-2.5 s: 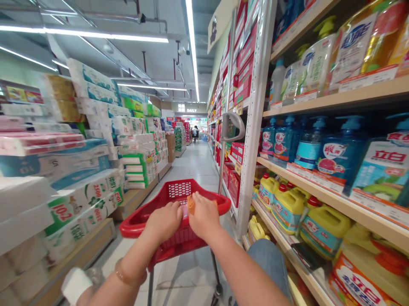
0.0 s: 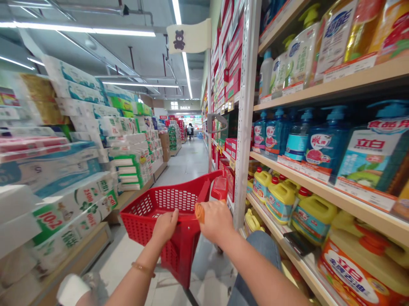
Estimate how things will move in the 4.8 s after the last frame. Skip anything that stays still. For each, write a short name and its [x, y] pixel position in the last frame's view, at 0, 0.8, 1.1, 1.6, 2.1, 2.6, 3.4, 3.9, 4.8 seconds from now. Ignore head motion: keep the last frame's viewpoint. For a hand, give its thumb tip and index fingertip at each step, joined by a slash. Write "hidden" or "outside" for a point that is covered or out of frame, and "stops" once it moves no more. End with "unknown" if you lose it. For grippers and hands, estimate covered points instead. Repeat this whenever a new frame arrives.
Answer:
small red shopping cart with flag: [174, 223] [163, 229] [170, 225] [180, 222] [183, 217] [187, 214] [190, 217] [187, 217] [179, 216]
orange cloth: [201, 212] [185, 212] [191, 208] [189, 212] [181, 229] [188, 237] [200, 246] [207, 237] [211, 235]
left hand: [176, 214]/[177, 217] [169, 220]/[169, 227] [164, 229]/[160, 238] [160, 247]/[157, 256] [170, 257]/[168, 264] [180, 261]/[175, 262] [184, 254]/[179, 259] [188, 254]/[183, 257] [195, 239]/[189, 235]
right hand: [201, 217]/[201, 211] [189, 214]/[190, 208] [192, 213]/[193, 209] [190, 218]/[190, 214] [183, 229]/[184, 225] [187, 242]/[188, 238] [201, 248]/[198, 239] [206, 236]/[204, 235] [209, 236]/[208, 237]

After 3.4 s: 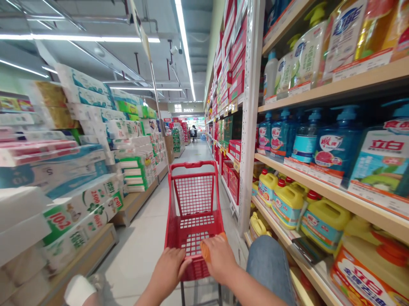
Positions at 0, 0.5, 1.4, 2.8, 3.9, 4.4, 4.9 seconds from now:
small red shopping cart with flag: [195, 219] [192, 219] [184, 218] [174, 227] [189, 222] [190, 223] [190, 217]
orange cloth: [205, 250] [213, 240] [216, 239] [200, 228] [201, 215] [205, 212] [198, 212]
left hand: [189, 257]/[184, 263] [193, 258]/[188, 261] [200, 243]/[194, 238] [183, 227]/[179, 230] [138, 228]/[137, 219] [141, 232]/[149, 232] [156, 228]/[162, 229]
right hand: [206, 252]/[203, 242] [211, 239]/[209, 239] [214, 239]/[214, 240] [197, 229]/[198, 222] [198, 219]/[197, 214] [201, 212]/[200, 214] [196, 212]/[192, 209]

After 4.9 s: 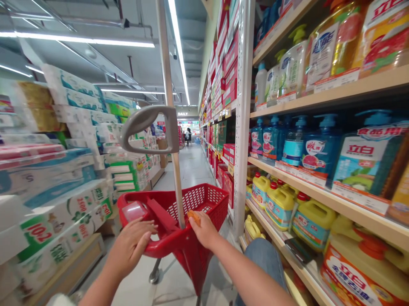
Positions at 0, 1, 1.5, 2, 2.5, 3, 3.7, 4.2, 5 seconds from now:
small red shopping cart with flag: [185, 223] [179, 216] [176, 220] [177, 226] [183, 227] [185, 227] [188, 229] [186, 225] [183, 224]
orange cloth: [194, 217] [181, 232] [181, 232] [186, 222] [177, 217] [191, 211] [193, 219] [184, 232] [193, 224]
left hand: [150, 235]/[157, 237] [164, 222]/[166, 216] [157, 218]/[160, 216] [160, 222]/[161, 223] [163, 229]/[157, 243] [166, 230]/[161, 250] [185, 235]/[183, 252] [182, 230]/[193, 230] [180, 216]/[185, 222]
right hand: [191, 217]/[188, 214] [176, 236]/[180, 218] [180, 242]/[184, 217] [180, 226]/[184, 207] [169, 224]/[183, 203] [190, 215]/[193, 208] [190, 221]/[191, 211] [181, 231]/[183, 221] [191, 224]/[196, 224]

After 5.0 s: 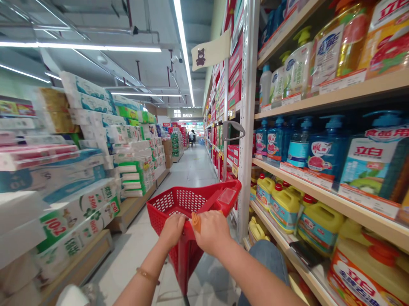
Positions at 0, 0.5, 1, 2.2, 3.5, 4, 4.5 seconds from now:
small red shopping cart with flag: [187, 223] [180, 224] [175, 229] [188, 224] [189, 221] [189, 220] [184, 220]
orange cloth: [196, 222] [192, 222] [198, 214] [183, 234] [196, 248] [209, 240] [213, 241]
left hand: [184, 215]/[189, 221] [194, 214]/[196, 219] [188, 218]/[190, 225] [172, 251]/[170, 263] [188, 247]/[185, 258] [191, 245]/[192, 248] [191, 236]/[191, 237]
right hand: [194, 222]/[200, 223] [193, 227]/[195, 213] [199, 218]/[201, 208] [183, 231]/[186, 228] [196, 246]/[197, 243] [206, 236]/[208, 240] [208, 239]/[207, 238]

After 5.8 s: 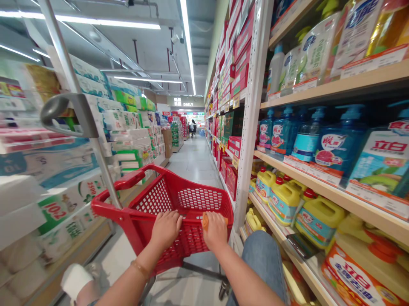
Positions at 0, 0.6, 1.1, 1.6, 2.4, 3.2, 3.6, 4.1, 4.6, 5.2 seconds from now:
small red shopping cart with flag: [174, 219] [173, 221] [174, 222] [179, 221] [181, 211] [181, 208] [184, 206] [189, 206] [192, 208] [190, 213]
orange cloth: [206, 222] [201, 218] [194, 212] [197, 210] [189, 205] [196, 210] [187, 209] [185, 202] [193, 197] [209, 189]
left hand: [182, 217]/[180, 220] [164, 215]/[156, 221] [169, 224]/[161, 227] [155, 233]/[156, 211] [155, 221]/[161, 217] [178, 202]/[181, 196] [173, 197]/[175, 194] [175, 196]/[175, 194] [183, 208]/[180, 214] [178, 211]/[184, 215]
right hand: [207, 222]/[207, 213] [199, 218]/[200, 209] [191, 213]/[191, 210] [195, 210]/[195, 204] [187, 204]/[183, 201] [192, 207]/[192, 211] [185, 216]/[190, 194] [185, 205]/[189, 187] [190, 198]/[190, 190] [205, 188]/[207, 186]

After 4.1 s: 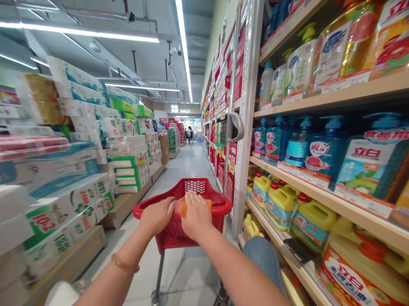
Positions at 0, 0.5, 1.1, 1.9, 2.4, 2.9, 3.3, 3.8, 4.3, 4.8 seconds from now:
small red shopping cart with flag: [187, 211] [190, 213] [188, 217] [185, 215] [181, 216] [174, 221] [176, 226] [180, 220] [184, 217] [184, 216]
orange cloth: [183, 207] [191, 201] [207, 194] [202, 205] [204, 201] [204, 203] [208, 203] [197, 209] [185, 223] [183, 227]
left hand: [173, 201]/[173, 199] [181, 213]/[178, 219] [177, 216]/[182, 220] [180, 208]/[188, 207] [181, 205]/[186, 206] [183, 208]/[186, 212] [180, 214]/[182, 221] [179, 222]/[176, 229] [169, 235]/[167, 241] [171, 249]/[168, 257]
right hand: [183, 210]/[187, 191] [188, 202]/[188, 195] [203, 193]/[205, 191] [197, 204]/[199, 208] [201, 202]/[204, 201] [204, 207]/[208, 205] [207, 208]/[210, 201] [196, 216]/[196, 204] [184, 224]/[184, 213] [179, 228]/[180, 220]

